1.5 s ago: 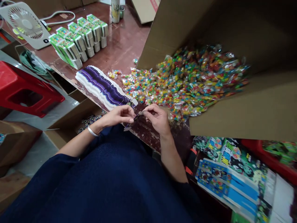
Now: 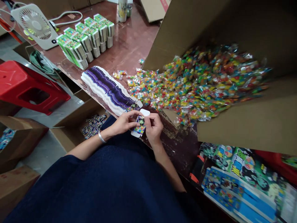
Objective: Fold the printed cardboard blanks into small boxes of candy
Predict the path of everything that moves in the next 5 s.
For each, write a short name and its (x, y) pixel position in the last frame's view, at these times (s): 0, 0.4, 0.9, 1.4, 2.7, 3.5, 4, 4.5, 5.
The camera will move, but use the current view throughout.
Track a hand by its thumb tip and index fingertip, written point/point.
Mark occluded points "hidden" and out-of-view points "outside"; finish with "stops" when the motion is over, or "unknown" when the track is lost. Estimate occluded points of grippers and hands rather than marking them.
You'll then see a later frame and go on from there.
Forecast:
purple printed candy box: hidden hidden hidden hidden hidden hidden (137, 112) (137, 112) (145, 118)
left hand: (142, 125)/(143, 116) (140, 123)/(138, 113) (141, 123)/(143, 114) (139, 123)/(134, 115) (146, 126)/(144, 115) (140, 124)/(143, 111) (114, 116)/(115, 107) (134, 112)/(129, 95) (141, 123)/(139, 107)
right hand: (146, 118)/(145, 119) (145, 116)/(147, 117) (146, 116)/(146, 119) (165, 107)/(166, 102) (148, 116)/(147, 116) (146, 112)/(146, 117) (142, 109)/(141, 107) (151, 113)/(150, 111) (150, 115)/(149, 113)

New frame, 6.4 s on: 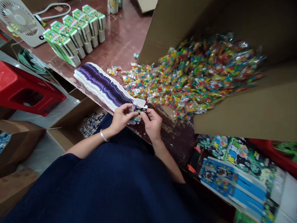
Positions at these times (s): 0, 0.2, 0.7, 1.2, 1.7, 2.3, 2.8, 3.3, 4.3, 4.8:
purple printed candy box: (138, 111) (139, 112) (134, 116) (135, 116) (142, 117) (145, 113) (141, 110) (119, 103) (64, 134) (52, 151)
small clear candy packet: hidden hidden hidden hidden hidden (159, 100) (151, 105) hidden hidden hidden
left hand: (139, 113)/(136, 108) (138, 115)/(135, 102) (138, 117)/(132, 106) (136, 119)/(136, 106) (137, 118)/(139, 108) (133, 118)/(134, 107) (132, 115)/(133, 111) (137, 117)/(136, 104) (126, 115)/(124, 102) (130, 118)/(126, 103)
right hand: (141, 112)/(141, 111) (143, 110)/(145, 103) (142, 108)/(145, 107) (139, 106)/(142, 110) (140, 110)/(141, 114) (157, 102)/(159, 98) (156, 104)/(154, 104) (145, 104)/(144, 106) (130, 101)/(133, 90) (122, 106)/(122, 95)

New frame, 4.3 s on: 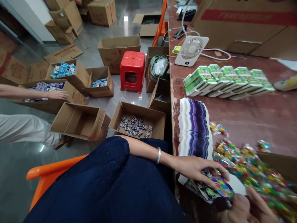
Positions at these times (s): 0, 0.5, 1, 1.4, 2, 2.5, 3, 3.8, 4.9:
purple printed candy box: (220, 188) (212, 190) (220, 199) (221, 208) hidden hidden hidden hidden hidden
purple printed candy box: hidden hidden hidden hidden (198, 185) (203, 190) (212, 201) (226, 221) (220, 214)
left hand: (225, 202)/(226, 182) (217, 202)/(219, 177) (219, 206)/(232, 195) (224, 212)/(234, 204) (177, 150)/(184, 148) (194, 183)/(212, 181) (201, 190)/(213, 188) outside (224, 218)/(227, 199)
right hand: (232, 188)/(252, 185) (230, 188)/(240, 179) unknown

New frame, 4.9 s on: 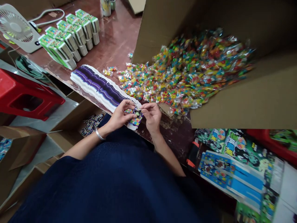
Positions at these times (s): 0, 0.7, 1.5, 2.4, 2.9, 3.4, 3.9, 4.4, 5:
purple printed candy box: (136, 117) (137, 119) (135, 111) (140, 115) (137, 114) (134, 117) hidden hidden hidden
left hand: (138, 116)/(133, 107) (138, 118)/(139, 108) (137, 118)/(137, 108) (140, 119)/(140, 108) (136, 118)/(135, 106) (134, 119)/(135, 109) (115, 114)/(118, 106) (132, 114)/(133, 107) (136, 120)/(141, 115)
right hand: (142, 109)/(145, 109) (145, 109)/(144, 115) (177, 108)/(180, 110) (144, 111)/(143, 109) (139, 108)/(143, 108) (138, 111)/(138, 114) (146, 105)/(146, 104) (145, 105)/(146, 106) (138, 118)/(139, 110)

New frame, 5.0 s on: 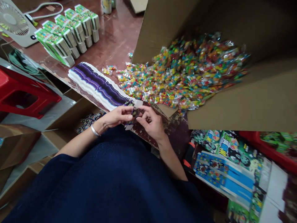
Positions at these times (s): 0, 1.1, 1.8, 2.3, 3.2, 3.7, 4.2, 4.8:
small clear candy packet: hidden hidden hidden (147, 97) (140, 102) hidden hidden hidden
left hand: (135, 120)/(140, 115) (135, 118)/(131, 108) (133, 119)/(136, 105) (133, 118)/(128, 113) (134, 115)/(134, 108) (135, 114)/(133, 99) (137, 116)/(133, 105) (134, 117)/(136, 103)
right hand: (137, 117)/(138, 110) (138, 109)/(140, 110) (137, 107)/(140, 110) (146, 100)/(146, 100) (143, 100)/(142, 102) (141, 103)/(138, 104) (141, 106)/(143, 104) (138, 105)/(140, 109)

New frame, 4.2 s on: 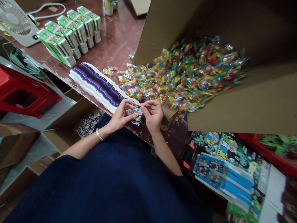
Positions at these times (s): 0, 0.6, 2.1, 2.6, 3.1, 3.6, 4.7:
purple printed candy box: hidden hidden (136, 114) (134, 114) (136, 114) (134, 116) (129, 115)
left hand: (138, 116)/(133, 105) (135, 117)/(137, 104) (133, 118)/(138, 114) (137, 118)/(137, 117) (136, 115)/(132, 100) (135, 115)/(131, 106) (128, 115)/(122, 109)
right hand: (142, 106)/(144, 105) (139, 106)/(141, 110) (145, 108)/(145, 103) (139, 113)/(144, 110) (140, 108)/(143, 102) (140, 108)/(143, 107) (153, 108)/(155, 106)

